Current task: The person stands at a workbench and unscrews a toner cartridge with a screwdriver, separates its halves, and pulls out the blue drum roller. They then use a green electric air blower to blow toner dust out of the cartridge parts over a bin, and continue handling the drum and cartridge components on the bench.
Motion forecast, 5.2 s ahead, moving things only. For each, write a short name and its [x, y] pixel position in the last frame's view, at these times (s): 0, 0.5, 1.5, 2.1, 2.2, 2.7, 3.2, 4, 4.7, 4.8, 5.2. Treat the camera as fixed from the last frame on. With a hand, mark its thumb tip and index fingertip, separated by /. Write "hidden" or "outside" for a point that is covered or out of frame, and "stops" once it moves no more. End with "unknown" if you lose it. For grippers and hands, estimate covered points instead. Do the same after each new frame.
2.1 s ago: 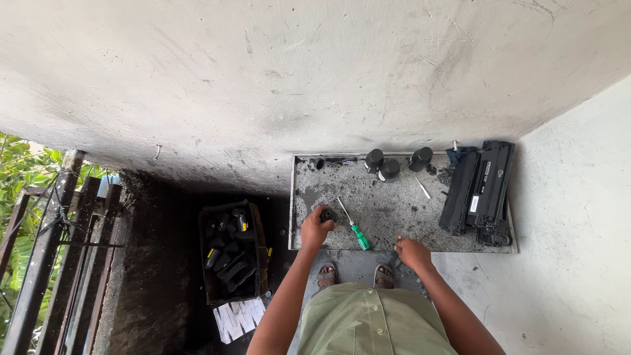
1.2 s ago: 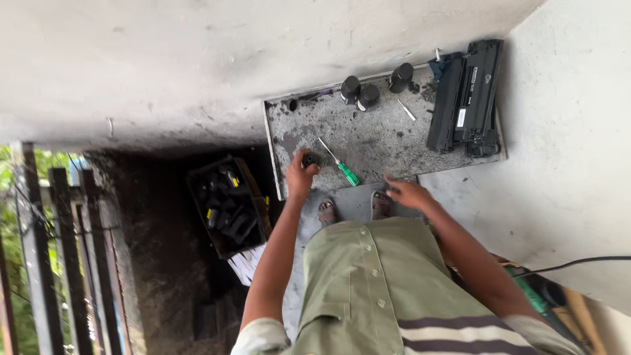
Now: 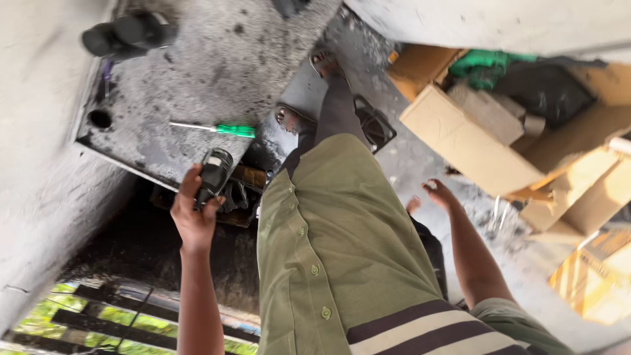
black toner bottle with yellow label: [213, 175] [221, 131] [199, 163] [207, 154] [205, 157] [203, 154] [261, 93] outside outside stops
green-handled screwdriver: [217, 128] [217, 128] [217, 128] [221, 122] [218, 117] [265, 72] [283, 73] outside outside outside outside
left hand: [223, 189]/[197, 178] [226, 151]/[207, 132] [215, 162]/[188, 151] [222, 138]/[197, 131] [218, 140]/[192, 134] [215, 138]/[191, 135] [267, 75]/[249, 58] [267, 167]/[258, 157] [259, 165]/[249, 154] [259, 164]/[249, 154] [263, 168]/[254, 158]
right hand: [414, 180]/[423, 174] [366, 238]/[367, 241] [382, 120]/[385, 105] [239, 128]/[230, 100] [238, 120]/[232, 99] [274, 64]/[264, 55] [271, 103]/[255, 61] outside outside outside outside

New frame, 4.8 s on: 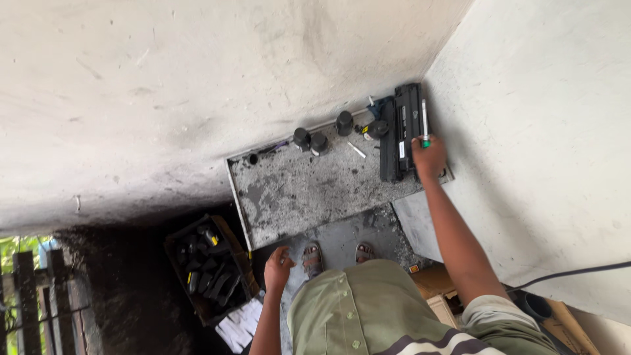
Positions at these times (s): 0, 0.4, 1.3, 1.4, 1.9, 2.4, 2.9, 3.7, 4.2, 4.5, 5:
green-handled screwdriver: [426, 136] [429, 148] [433, 146] [436, 141] [405, 128] [369, 144] [350, 164] stops
black toner cartridge with blue drum: [409, 128] [409, 128] [409, 128] [409, 128] [409, 128] [409, 128] [409, 128] [415, 134] [412, 133] [410, 131] [363, 163]
left hand: [289, 258]/[288, 246] [290, 263]/[288, 252] [296, 289]/[291, 273] [297, 291]/[292, 274] [295, 299]/[289, 282] [298, 272]/[300, 264] [300, 265]/[302, 259] [314, 259]/[317, 254] [313, 262]/[316, 257] [310, 264]/[314, 262] [327, 208]/[330, 194]
right hand: [412, 136]/[421, 134] [403, 148]/[427, 142] [415, 141]/[432, 139] [418, 136]/[432, 140] [398, 127]/[412, 123] [360, 140]/[366, 138] [360, 159]/[353, 151] [406, 145]/[435, 126] [405, 130]/[418, 123] [420, 119]/[423, 122] [378, 156]/[372, 159]

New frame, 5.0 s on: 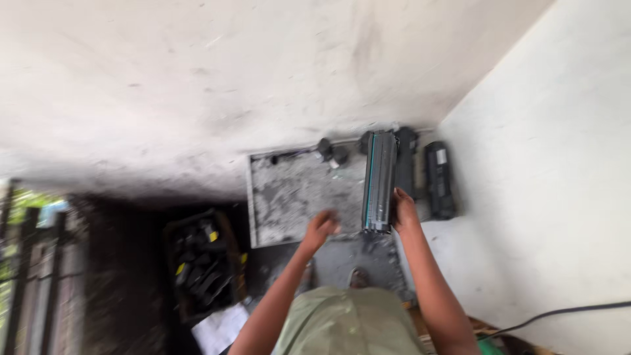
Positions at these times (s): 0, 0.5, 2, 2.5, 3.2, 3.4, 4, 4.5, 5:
green-handled screwdriver: [365, 182] [365, 182] [365, 182] [364, 186] [383, 214] [374, 212] [365, 196] stops
black toner cartridge with blue drum: [380, 181] [332, 210] [304, 204] [302, 206] [299, 195] [299, 194] [311, 189] stops
thin white metal tool: [374, 169] [374, 169] [374, 169] [374, 169] [374, 169] [374, 169] [374, 169] [369, 175] [342, 190]
left hand: [335, 221]/[340, 208] [338, 214]/[324, 200] [323, 208]/[331, 197] [317, 214]/[330, 200] [300, 219]/[315, 193] [300, 218]/[315, 191] [311, 210]/[308, 184] [324, 204]/[310, 176] [322, 198]/[311, 172]
right hand: [393, 180]/[387, 182] [349, 204]/[347, 201] [331, 224]/[334, 195] [373, 194]/[370, 185] [394, 233]/[393, 226] [384, 233]/[383, 225] [366, 212]/[368, 205] [375, 172]/[374, 167] [354, 196]/[352, 191]

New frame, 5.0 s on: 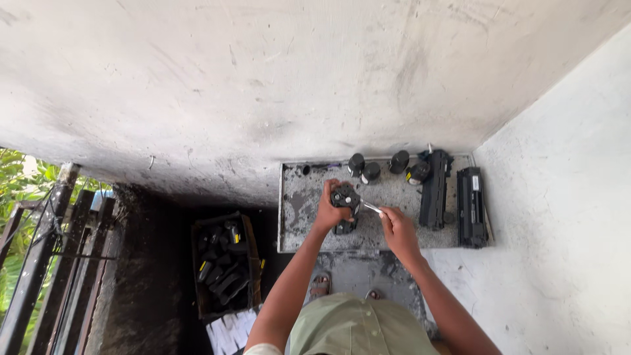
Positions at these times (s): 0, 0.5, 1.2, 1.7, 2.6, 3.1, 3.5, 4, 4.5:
thin white metal tool: [371, 206] [362, 208] [363, 203] [365, 201] [365, 203] [359, 204] [358, 200] [363, 199] [365, 195]
right hand: [381, 214]/[380, 208] [369, 214]/[368, 206] [369, 213]/[369, 205] [373, 211]/[372, 202] [371, 211]/[370, 203] [371, 211]/[372, 210] [366, 213]/[366, 211] [371, 207]/[370, 202] [365, 194]/[368, 194]

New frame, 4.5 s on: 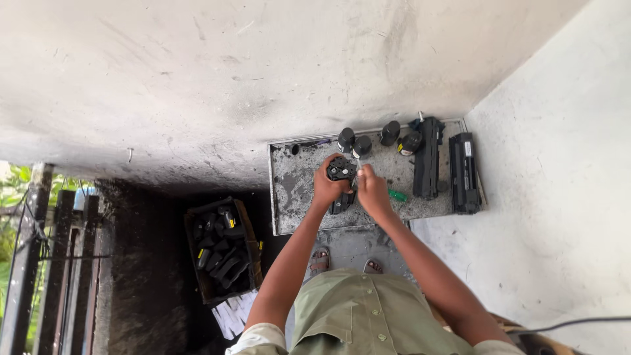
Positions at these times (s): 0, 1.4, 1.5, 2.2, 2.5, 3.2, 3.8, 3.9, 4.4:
black toner cartridge with blue drum: [341, 178] [358, 182] [362, 184] [365, 184] [335, 181] [347, 206] [354, 195] [353, 191] [340, 181]
thin white metal tool: [358, 171] [372, 175] [376, 178] [382, 177] [393, 161] hidden hidden hidden hidden
left hand: [348, 185]/[341, 158] [368, 191]/[358, 166] [372, 190]/[358, 166] [374, 191]/[358, 167] [346, 181]/[326, 161] [304, 199]/[314, 191] [348, 209]/[335, 169] [345, 211]/[344, 168] [347, 191]/[330, 167]
right hand: [358, 169]/[361, 169] [367, 181]/[381, 185] [371, 184]/[386, 188] [378, 177]/[393, 180] [382, 163]/[389, 166] [378, 201]/[380, 187] [360, 205]/[349, 170] [361, 204]/[346, 165] [350, 186]/[346, 158]

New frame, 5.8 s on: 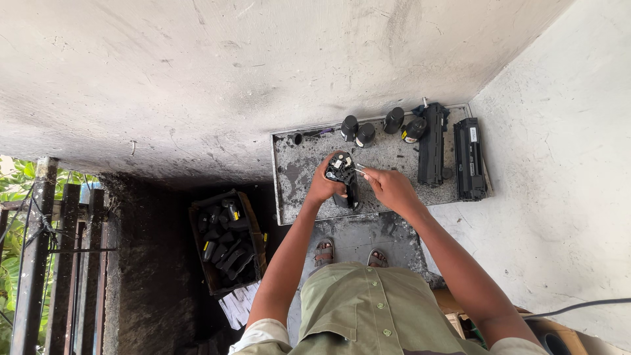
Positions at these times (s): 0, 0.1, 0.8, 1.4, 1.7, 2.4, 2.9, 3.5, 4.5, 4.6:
black toner cartridge with blue drum: [342, 177] [342, 177] [343, 184] [346, 170] [351, 174] [351, 175] [350, 175] [351, 175] [349, 183] [351, 187]
left hand: [344, 188]/[343, 154] [340, 191]/[346, 154] [333, 196]/[345, 155] [356, 185]/[341, 158] [362, 188]/[345, 161] [361, 185]/[344, 161] [360, 186]/[342, 161] [361, 186]/[344, 162] [338, 151]/[345, 135] [326, 162]/[351, 136]
right hand: [365, 178]/[361, 170] [365, 179]/[360, 172] [354, 180]/[354, 178] [371, 175]/[371, 175] [373, 176]/[377, 181] [374, 178]/[377, 183] [372, 178]/[374, 182] [373, 178]/[375, 180] [371, 163]/[365, 153] [372, 164]/[365, 151]

